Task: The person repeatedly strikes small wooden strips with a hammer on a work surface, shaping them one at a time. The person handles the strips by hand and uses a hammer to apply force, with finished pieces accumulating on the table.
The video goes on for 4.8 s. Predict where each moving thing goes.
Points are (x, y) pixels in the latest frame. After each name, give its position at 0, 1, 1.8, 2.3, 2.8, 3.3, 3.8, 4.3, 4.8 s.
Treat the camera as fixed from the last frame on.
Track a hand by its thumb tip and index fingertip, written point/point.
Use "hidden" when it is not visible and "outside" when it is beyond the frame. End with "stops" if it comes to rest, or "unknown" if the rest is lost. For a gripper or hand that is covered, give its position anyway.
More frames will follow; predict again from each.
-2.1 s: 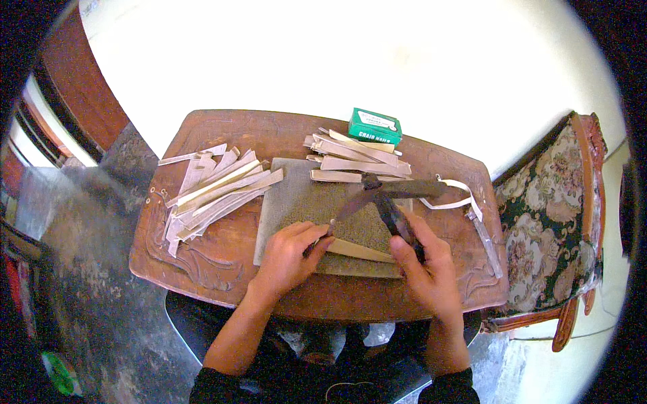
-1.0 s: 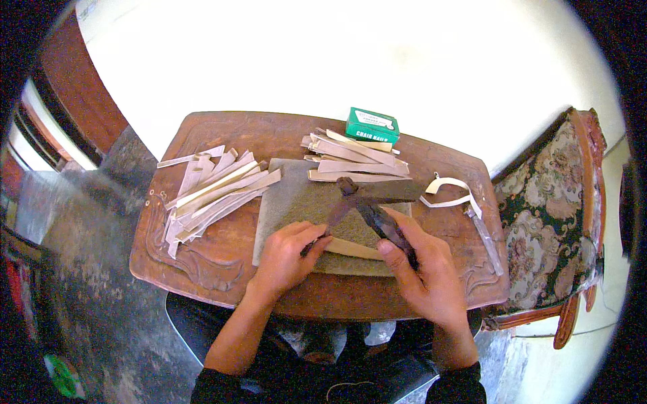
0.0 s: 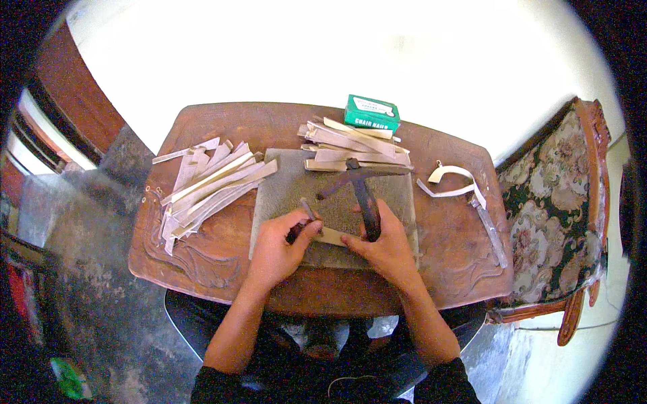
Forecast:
dark metal hammer: (359, 185) (355, 184) (377, 192) (365, 196) (364, 193) (384, 178) (355, 200) (355, 201) (366, 185)
small metal hole punch: (309, 211) (324, 219) (328, 220) (328, 224) (327, 223) (322, 216) (311, 214) (315, 215) (336, 225)
tan tapered strip: (334, 237) (340, 240) (353, 242) (352, 242) (352, 242) (350, 241) (337, 239) (338, 240) (350, 242)
left hand: (317, 228)/(312, 225) (325, 236)/(323, 227) (328, 235)/(328, 225) (328, 235)/(328, 226) (326, 235)/(327, 226) (326, 234)/(322, 230) (318, 227)/(319, 223) (324, 230)/(322, 225) (333, 241)/(332, 232)
right hand: (343, 238)/(359, 212) (347, 225)/(358, 210) (395, 239)/(399, 204) (387, 240)/(389, 208) (388, 239)/(390, 207) (375, 225)/(391, 199) (349, 239)/(371, 209) (349, 239)/(370, 205) (366, 222)/(378, 196)

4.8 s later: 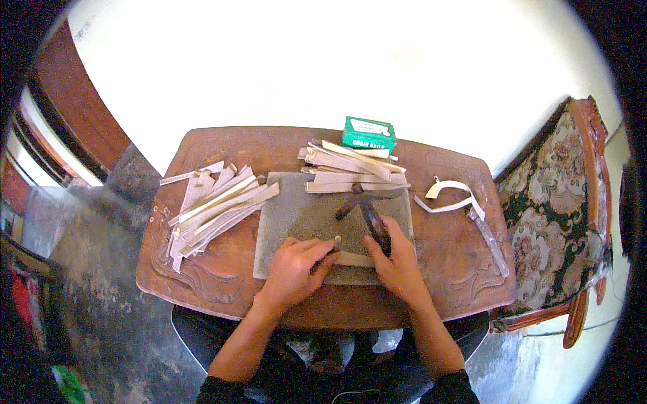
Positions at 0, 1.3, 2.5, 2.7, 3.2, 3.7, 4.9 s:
dark metal hammer: (365, 205) (374, 217) (356, 214) (356, 212) (357, 211) (381, 202) (386, 223)
small metal hole punch: (337, 243) (337, 243) (318, 235) (321, 237) (337, 242) (344, 243) (343, 243)
right hand: (366, 240)/(377, 214) (392, 268)/(397, 218) (351, 258)/(369, 224) (352, 259)/(370, 224) (350, 255)/(371, 221) (388, 237)/(393, 215) (397, 269)/(405, 229)

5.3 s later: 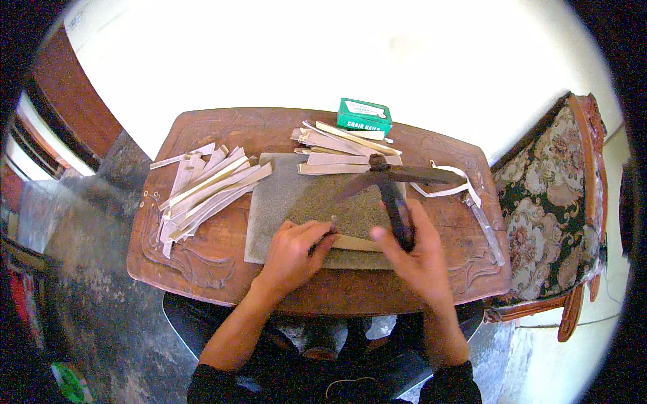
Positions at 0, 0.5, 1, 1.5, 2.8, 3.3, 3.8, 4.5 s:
dark metal hammer: (386, 185) (358, 198) (359, 198) (359, 197) (387, 196) (393, 196) (373, 191) (368, 194)
small metal hole punch: (334, 223) (317, 216) (326, 220) (340, 225) (341, 228) (342, 227) (329, 220) (326, 218)
right hand: (376, 236)/(391, 209) (352, 247)/(369, 217) (353, 247)/(368, 216) (352, 240)/(366, 218) (398, 249)/(405, 206) (402, 245)/(409, 204) (366, 238)/(383, 206) (363, 243)/(378, 206)

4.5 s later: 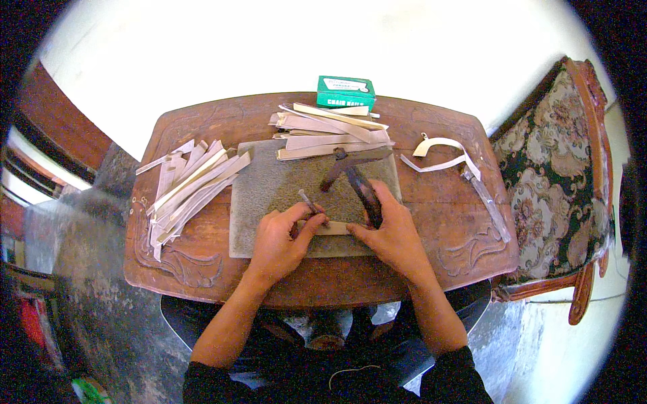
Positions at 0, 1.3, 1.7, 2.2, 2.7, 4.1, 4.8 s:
dark metal hammer: (353, 174) (363, 182) (376, 185) (382, 171) (371, 177) (357, 169) (384, 173)
small metal hole punch: (309, 204) (332, 215) (333, 215) (334, 213) (330, 215) (327, 207) (338, 213)
tan tapered strip: (337, 228) (354, 229) (357, 229) (356, 229) (353, 228) (345, 228) (360, 229)
left hand: (322, 219)/(320, 215) (333, 228)/(330, 217) (332, 228)/(330, 219) (332, 229)/(331, 216) (332, 227)/(324, 224) (333, 224)/(324, 220) (339, 228)/(334, 220)
right hand: (352, 227)/(365, 186) (388, 233)/(386, 182) (395, 240)/(404, 193) (398, 228)/(401, 178) (386, 227)/(392, 184) (349, 213)/(363, 183) (394, 214)/(398, 187)

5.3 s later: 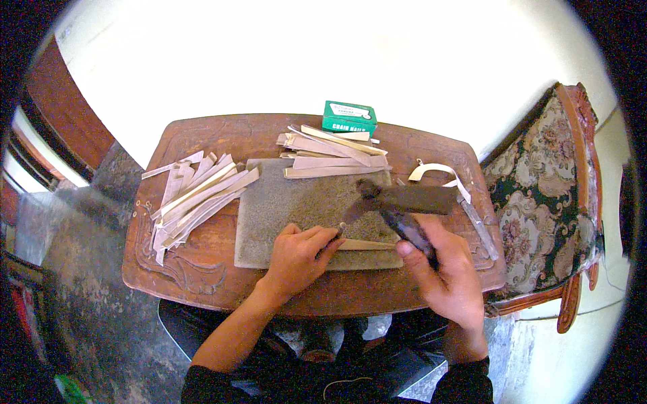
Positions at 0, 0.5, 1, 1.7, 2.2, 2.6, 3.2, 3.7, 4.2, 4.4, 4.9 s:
dark metal hammer: (386, 208) (376, 205) (380, 181) (367, 187) (366, 187) (395, 181) (403, 187) (385, 196) (372, 206) (395, 185) (378, 182)
small metal hole punch: (341, 230) (340, 234) (333, 223) (328, 223) (345, 224) (347, 226) (348, 226) (344, 233) (336, 239) (341, 225) (326, 222)
right hand: (400, 249)/(405, 218) (397, 247)/(400, 211) (370, 222)/(381, 199) (355, 228)/(368, 202) (357, 226)/(367, 202) (395, 215)/(395, 200) (413, 232)/(414, 196) (405, 236)/(406, 207) (393, 237)/(391, 214) (393, 217)/(390, 203) (360, 226)/(374, 200)

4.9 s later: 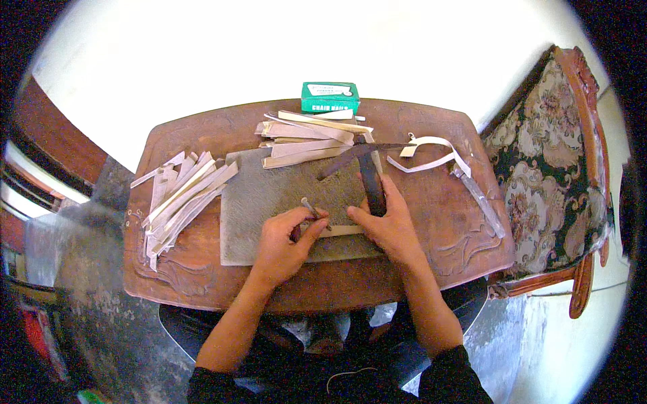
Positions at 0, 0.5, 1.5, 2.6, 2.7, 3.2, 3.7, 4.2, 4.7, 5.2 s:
dark metal hammer: (365, 162) (365, 163) (372, 163) (372, 187) (383, 185) (387, 188) (367, 164) (366, 167) (380, 166) (379, 184)
small metal hole punch: (311, 210) (319, 211) (339, 213) (339, 219) (340, 216) (339, 218) (322, 202) (328, 207) (340, 209) (344, 215)
tan tapered strip: (342, 230) (345, 230) (355, 230) (359, 229) (359, 229) (360, 229) (348, 230) (349, 230) (360, 229) (364, 229)
left hand: (324, 224)/(322, 217) (328, 228)/(326, 221) (335, 230)/(335, 218) (337, 231)/(336, 223) (337, 231)/(337, 221) (337, 231)/(336, 221) (330, 222)/(326, 218) (337, 224)/(331, 218) (340, 226)/(335, 219) (342, 228)/(341, 219)
right hand: (349, 211)/(363, 182) (350, 210)/(361, 181) (372, 197)/(374, 182) (397, 234)/(398, 193) (400, 233)/(402, 191) (397, 233)/(403, 194) (361, 202)/(363, 184) (360, 200)/(358, 184) (380, 200)/(380, 182) (405, 231)/(407, 191)

